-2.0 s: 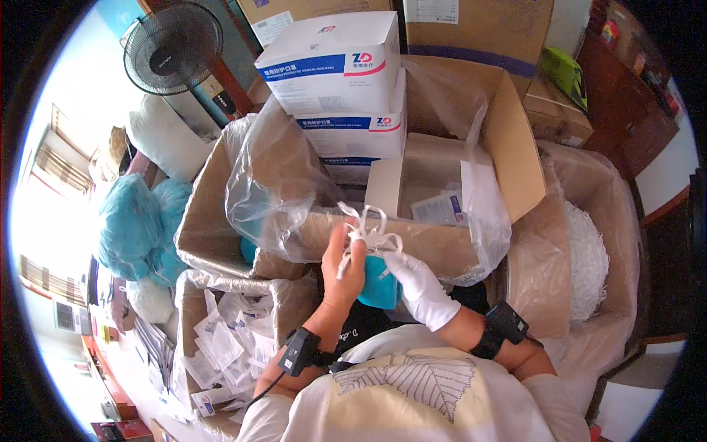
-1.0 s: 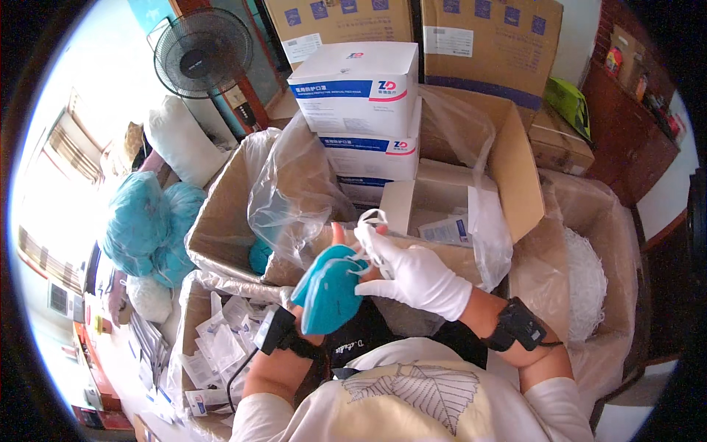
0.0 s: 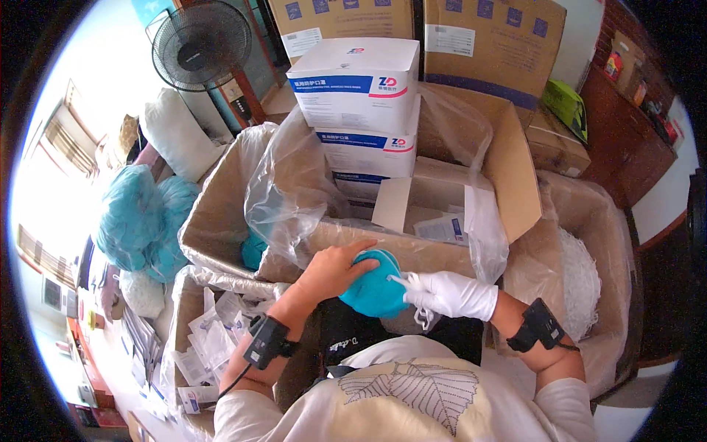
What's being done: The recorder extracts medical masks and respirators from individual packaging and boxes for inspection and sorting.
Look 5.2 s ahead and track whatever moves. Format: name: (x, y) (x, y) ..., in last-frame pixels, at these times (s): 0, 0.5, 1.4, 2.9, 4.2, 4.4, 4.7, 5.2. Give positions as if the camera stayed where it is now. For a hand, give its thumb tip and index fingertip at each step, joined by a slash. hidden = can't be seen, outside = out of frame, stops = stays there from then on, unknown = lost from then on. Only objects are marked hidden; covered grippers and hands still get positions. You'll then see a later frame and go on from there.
stack of teal masks: (373, 285) (236, 244) (332, 282) hidden hidden hidden hidden hidden
bunch of white elastic straps: (421, 307) (477, 300) (338, 261) hidden hidden hidden hidden hidden
bunch of white mask packets: (441, 229) (441, 229) (441, 229) (441, 229) (446, 204) (433, 206) (425, 240) (412, 273)
left hand: (374, 263)/(371, 244) (229, 226)/(234, 226) (312, 258)/(318, 260) (454, 166)/(457, 171) (438, 200)/(430, 197) (421, 200)/(414, 191) (395, 235)/(401, 225) (386, 259)/(391, 253)
right hand: (410, 295)/(397, 284) (461, 265)/(455, 276) (338, 245)/(330, 262) (483, 284)/(463, 290) (475, 278)/(463, 289) (482, 223)/(474, 226) (458, 239)/(458, 228) (438, 274)/(449, 249)

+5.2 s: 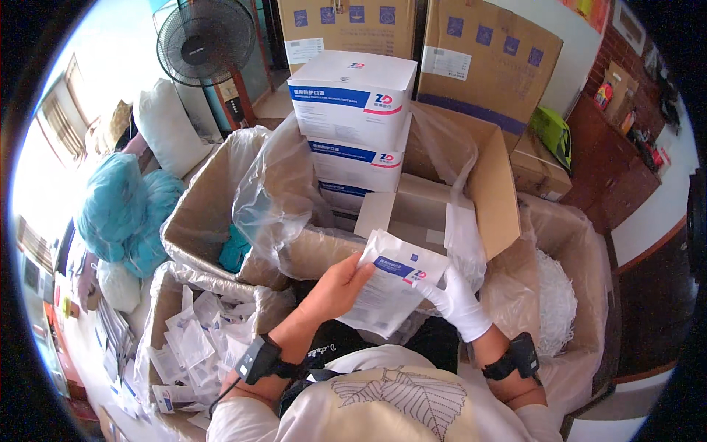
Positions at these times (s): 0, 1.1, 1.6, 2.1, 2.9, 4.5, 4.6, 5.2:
bunch of white mask packets: (392, 283) (350, 333) (353, 310) (348, 305) (367, 303) (325, 336) (327, 325) (343, 295)
stack of teal masks: hidden (354, 315) (342, 293) (363, 293) (369, 274) (353, 291) (353, 276) (367, 327)
bunch of white elastic straps: hidden hidden hidden hidden hidden (377, 246) (387, 231) hidden
left hand: (369, 267)/(374, 262) (360, 278)/(359, 287) (336, 238)/(338, 245) (353, 266)/(350, 263) (328, 256)/(335, 261) (291, 299)/(290, 295) (286, 299)/(286, 296) (340, 305)/(336, 277)
right hand: (418, 284)/(429, 261) (366, 362)/(373, 358) (362, 370)/(377, 364) (362, 307)/(370, 289) (387, 264)/(381, 262) (370, 264)/(364, 257) (382, 253)/(374, 246) (375, 290)/(368, 273)

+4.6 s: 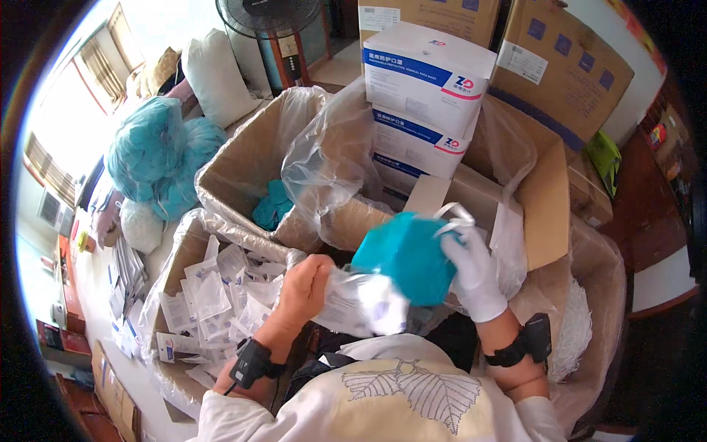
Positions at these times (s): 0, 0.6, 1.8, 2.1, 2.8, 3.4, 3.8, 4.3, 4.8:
bunch of white mask packets: (362, 304) (385, 274) (385, 302) (387, 295) (345, 291) (205, 313) stops
stack of teal masks: (407, 259) (407, 315) (422, 308) (424, 308) (409, 272) (444, 248) (442, 280) (422, 323) (476, 303)
bunch of white elastic straps: (453, 219) hidden hidden hidden hidden hidden (402, 322) hidden hidden
left hand: (328, 270)/(328, 266) (383, 286)/(383, 255) (386, 300)/(390, 292) (386, 298)/(380, 299) (330, 292)/(333, 280) (250, 278)/(245, 265) (385, 223)/(404, 215) (422, 331)/(405, 343) (422, 336)/(413, 344)
right hand: (443, 241)/(435, 232) (424, 277)/(420, 259) (442, 290)/(443, 284) (440, 296)/(442, 284) (431, 278)/(421, 267) (479, 255)/(463, 240) (478, 272)/(465, 266) (430, 325)/(423, 333) (493, 300)/(478, 302)

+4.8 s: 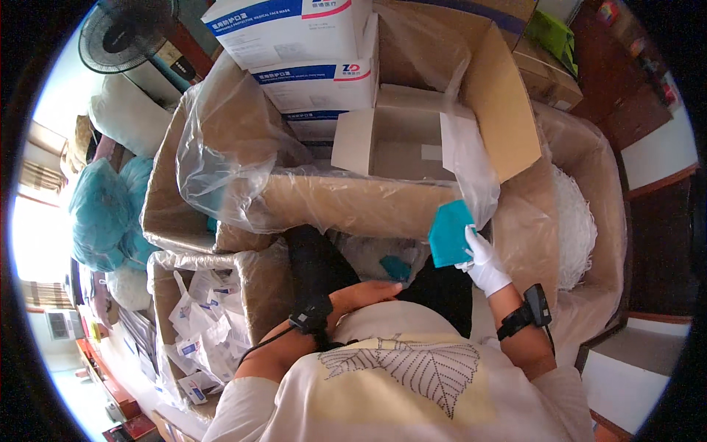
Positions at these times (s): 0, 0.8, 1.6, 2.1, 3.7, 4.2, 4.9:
stack of teal masks: (451, 234) (293, 288) (290, 292) (284, 298) (320, 253) (323, 258) (354, 267)
single teal mask: (395, 267) (395, 267) hidden hidden (338, 270) hidden hidden
bunch of white elastic straps: hidden (319, 256) (306, 274) hidden (380, 300) (344, 310) hidden
left hand: (401, 291)/(399, 299) (289, 288)/(292, 291) (285, 287)/(286, 292) (282, 292)/(283, 300) (297, 253)/(310, 239) (297, 271)/(310, 245) (345, 271)/(352, 242)
right hand: (468, 227)/(453, 231) (396, 297)/(398, 295) (394, 291)/(397, 291) (389, 280)/(392, 283) (415, 231)/(402, 245) (383, 239)/(375, 224) (359, 248)/(364, 235)

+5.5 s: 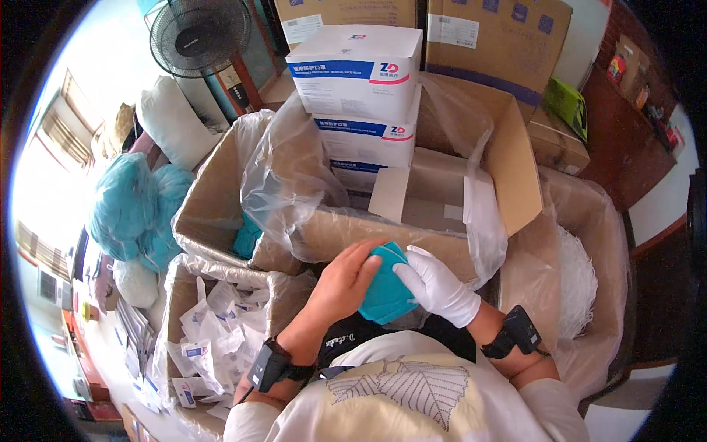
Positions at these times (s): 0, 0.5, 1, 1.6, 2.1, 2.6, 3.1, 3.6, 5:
stack of teal masks: (387, 285) (374, 292) (293, 265) (355, 323) (316, 363) (289, 293) (308, 259) (331, 333) (341, 367)
bunch of white elastic straps: hidden hidden (345, 279) (382, 282) (390, 342) (285, 220) (352, 291) (363, 277) (382, 355)
left hand: (382, 263)/(381, 236) (390, 264)/(384, 254) (289, 203)/(286, 216) (388, 293)/(390, 277) (368, 351)/(349, 343) (271, 227)/(285, 244) (288, 187)/(302, 202) (369, 317)/(373, 271) (378, 374)/(376, 376)
right hand: (400, 269)/(402, 268) (390, 286)/(385, 275) (421, 292)/(416, 302) (392, 297)/(389, 296) (439, 350)/(440, 353) (435, 258)/(421, 271) (382, 278)/(350, 321) (375, 308)/(376, 315) (489, 339)/(504, 350)

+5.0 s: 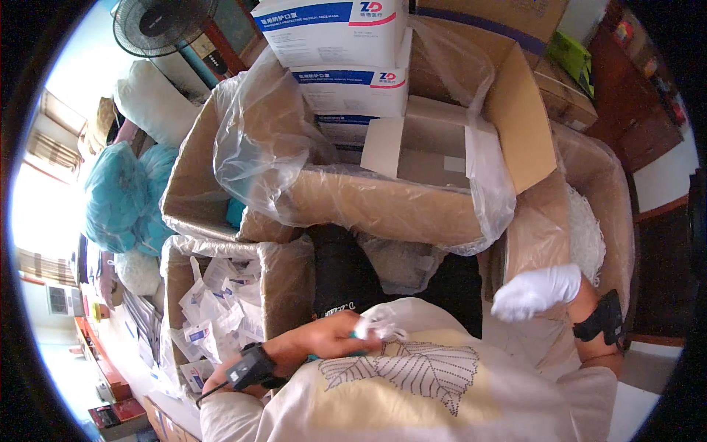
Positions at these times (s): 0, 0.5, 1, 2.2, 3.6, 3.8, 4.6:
stack of teal masks: (337, 345) (322, 269) (349, 242) (309, 256) (230, 227) (231, 213) (293, 236)
bunch of white elastic straps: (381, 329) (308, 225) (343, 206) (350, 193) (379, 298) (429, 245) (327, 247)
left hand: (377, 351)/(375, 352) (275, 216)/(307, 198) (311, 202)/(310, 187) (308, 186)/(348, 206) (212, 217)/(223, 218) (204, 202)/(215, 203) (265, 208)/(267, 203)
right hand: (497, 312)/(512, 324) (400, 262)/(401, 242) (376, 218)/(355, 212) (345, 260)/(336, 194) (384, 260)/(384, 278) (414, 226)/(418, 242) (332, 258)/(337, 264)

